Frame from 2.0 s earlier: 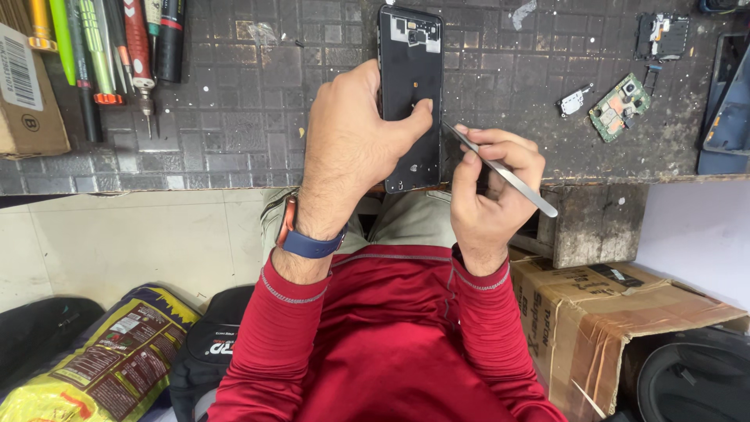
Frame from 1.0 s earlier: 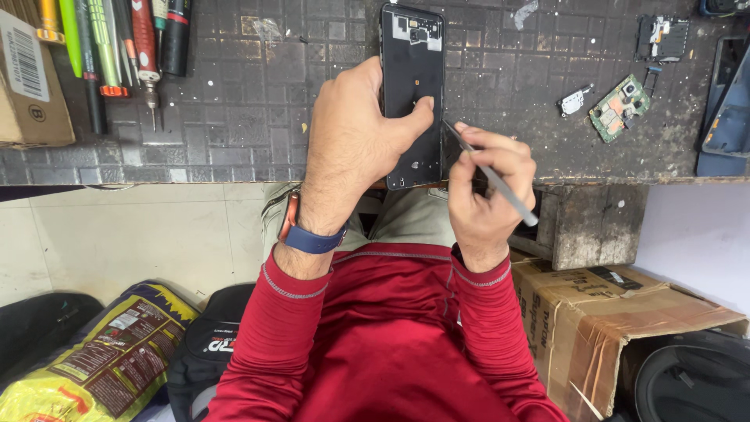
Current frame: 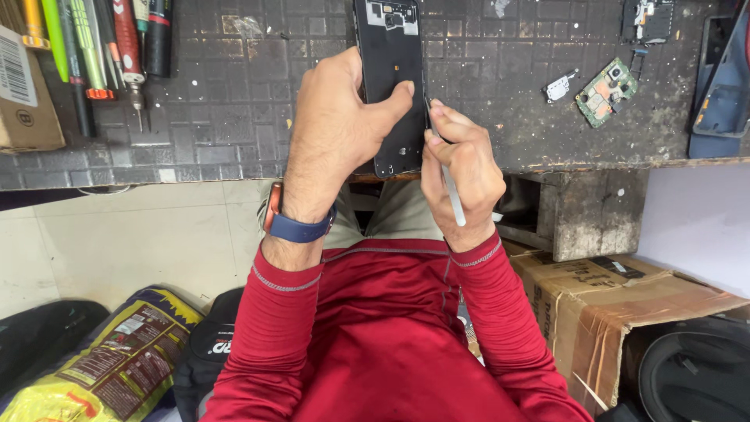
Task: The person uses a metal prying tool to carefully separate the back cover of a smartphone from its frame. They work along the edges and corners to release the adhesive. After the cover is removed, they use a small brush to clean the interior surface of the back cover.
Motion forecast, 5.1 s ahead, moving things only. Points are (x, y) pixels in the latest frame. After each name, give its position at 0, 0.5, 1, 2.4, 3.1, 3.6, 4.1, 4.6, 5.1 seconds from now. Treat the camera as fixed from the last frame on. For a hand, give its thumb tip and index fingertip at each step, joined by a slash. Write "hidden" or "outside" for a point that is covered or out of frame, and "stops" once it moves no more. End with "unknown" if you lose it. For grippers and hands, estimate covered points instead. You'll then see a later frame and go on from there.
black smartphone: (394, 82) (395, 90) (396, 89) (398, 88) (395, 89) (396, 91) (398, 88) (392, 87) (404, 95)
metal tweezers: (444, 164) (492, 152) (578, 65) (478, 159) (457, 159) (511, 125) (461, 78) (487, 24) (531, 87)
left hand: (409, 82)/(394, 75) (410, 90)/(392, 82) (414, 88)/(397, 80) (414, 88)/(397, 79) (411, 88)/(391, 86) (411, 88)/(399, 77) (411, 86)/(399, 75) (409, 83)/(398, 66) (422, 97)/(402, 79)
right hand: (430, 132)/(435, 144) (461, 123)/(490, 123) (522, 89)/(523, 75) (448, 126)/(472, 141) (443, 115)/(458, 131) (494, 118)/(483, 119) (434, 98)/(443, 99) (476, 54)/(474, 62) (477, 88)/(486, 79)

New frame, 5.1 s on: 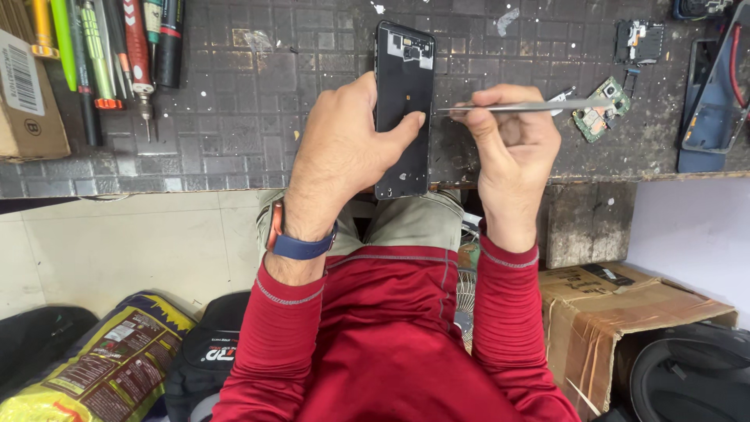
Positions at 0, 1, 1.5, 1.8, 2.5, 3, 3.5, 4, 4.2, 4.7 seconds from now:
metal tweezers: (525, 107) (506, 117) (506, 116) (511, 114) (507, 114) (507, 116) (497, 117) (476, 87) (506, 91) (504, 93)
left hand: (421, 113)/(402, 95) (413, 114)/(377, 109) (413, 113)/(379, 102) (412, 115)/(381, 106) (415, 114)/(382, 102) (411, 116)/(379, 109) (413, 114)/(380, 112) (411, 107)/(385, 98) (409, 109)/(379, 102) (411, 108)/(387, 98)
right hand: (474, 106)/(482, 98) (453, 115)/(466, 112) (449, 114)/(463, 111) (454, 111)/(468, 111) (451, 112)/(464, 110) (451, 110)/(463, 110) (449, 110)/(459, 110) (441, 118)/(443, 117) (445, 102)/(451, 100) (446, 102)/(452, 102)

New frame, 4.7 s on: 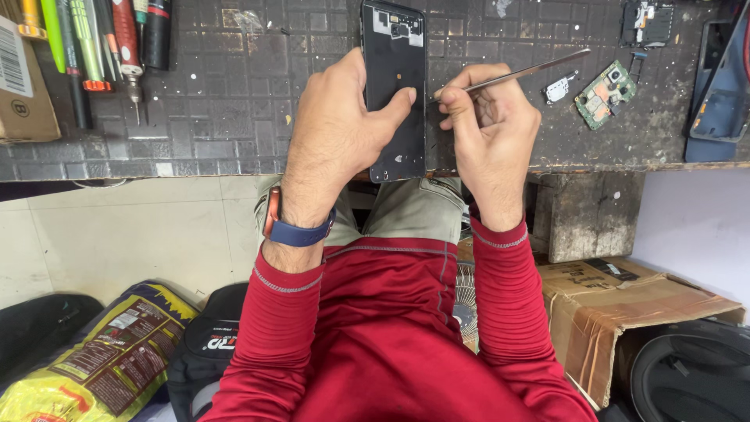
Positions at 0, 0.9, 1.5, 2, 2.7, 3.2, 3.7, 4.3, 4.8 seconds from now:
metal tweezers: (509, 76) (503, 80) (509, 121) (487, 162) (469, 169) (457, 158) (460, 151) (508, 153) (470, 169)
left hand: (411, 92)/(386, 83) (410, 92)/(384, 83) (410, 96)/(390, 83) (412, 94)/(396, 79) (414, 94)/(395, 80) (412, 92)/(389, 81) (412, 91)/(395, 77) (414, 95)/(385, 67) (417, 98)/(390, 78)
right hand: (447, 86)/(454, 86) (446, 91)/(451, 92) (458, 112)/(460, 101) (446, 130)/(463, 128) (439, 126)/(452, 130) (436, 122)/(446, 127) (443, 109)/(448, 110) (466, 126)/(483, 122) (441, 136)/(465, 147)

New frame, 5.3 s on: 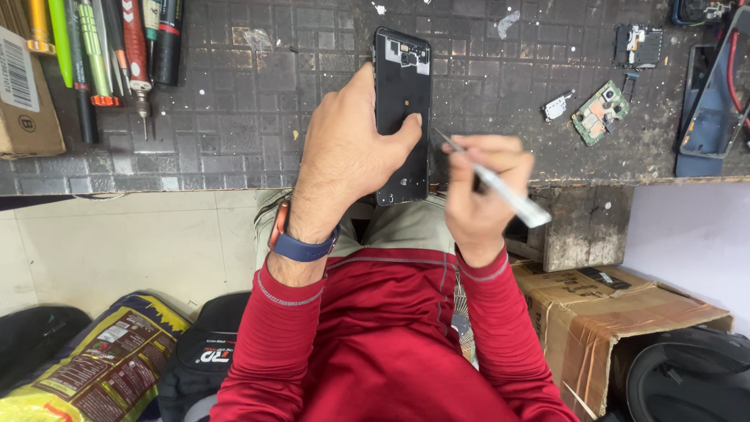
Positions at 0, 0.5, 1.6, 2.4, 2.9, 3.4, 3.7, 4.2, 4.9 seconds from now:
metal tweezers: (492, 179) (526, 138) (518, 138) (518, 132) (516, 131) (510, 116) (504, 118) (534, 139) (454, 102)
left hand: (417, 114)/(391, 91) (425, 127)/(405, 103) (422, 120)/(405, 97) (419, 121)/(401, 99) (419, 121)/(399, 100) (419, 120)/(401, 98) (418, 120)/(403, 97) (419, 120)/(401, 97) (420, 126)/(401, 98)
right hand: (460, 148)/(484, 151) (505, 128)/(515, 122) (486, 122)/(504, 122) (488, 119)/(505, 117) (484, 120)/(501, 117) (486, 108)/(489, 106) (482, 115)/(482, 113) (513, 140)/(513, 138) (444, 118)/(455, 126)

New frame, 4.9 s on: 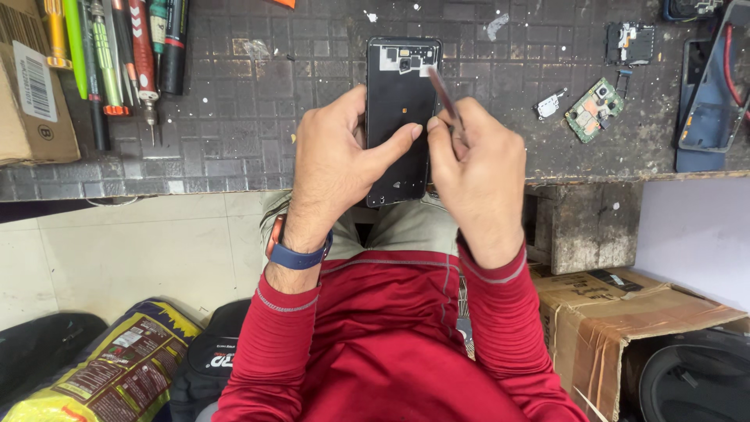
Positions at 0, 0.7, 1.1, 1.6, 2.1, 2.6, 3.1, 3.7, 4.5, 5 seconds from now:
metal tweezers: (446, 103) (526, 80) (520, 141) (477, 180) (473, 173) (477, 174) (458, 180) (444, 161) (446, 173) (452, 159)
right hand: (437, 119)/(448, 126) (513, 91)/(498, 107) (484, 129)/(492, 129) (457, 156)/(474, 158) (454, 155)/(471, 158) (453, 154)/(475, 159) (442, 156)/(451, 161) (438, 145)/(440, 147) (439, 157)/(442, 157) (441, 130)/(448, 128)

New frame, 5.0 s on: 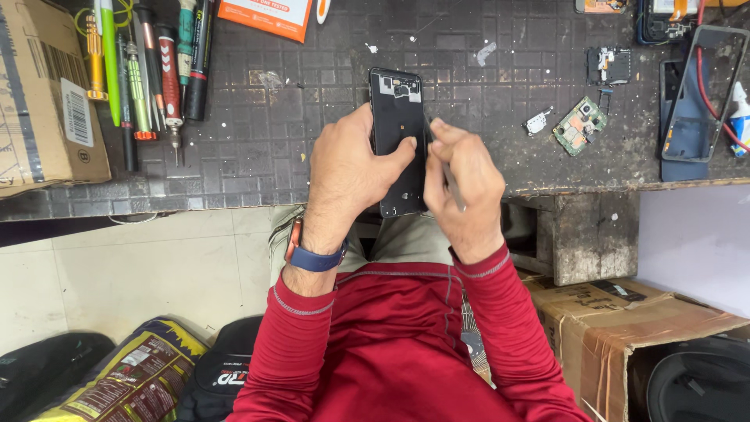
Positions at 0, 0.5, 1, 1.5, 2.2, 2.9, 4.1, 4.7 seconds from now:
black smartphone: (398, 142) (400, 139) (401, 139) (400, 141) (409, 151) (435, 150) (319, 286) (409, 313)
metal tweezers: (448, 176) (456, 187) (455, 130) (452, 129) (474, 109) hidden (619, 251) (555, 205)
left hand: (412, 139)/(395, 123) (412, 137)/(396, 122) (412, 136)/(400, 120) (410, 142)/(399, 124) (419, 156)/(404, 143) (379, 248)/(396, 120) (456, 348)/(330, 209) (487, 269)/(414, 279)
right hand: (437, 149)/(443, 148) (442, 167)/(450, 168) (439, 118)/(449, 117) (435, 112)/(441, 107) (461, 92)/(462, 82) (514, 90)/(501, 107) (556, 234)/(544, 225) (495, 217)/(497, 199)

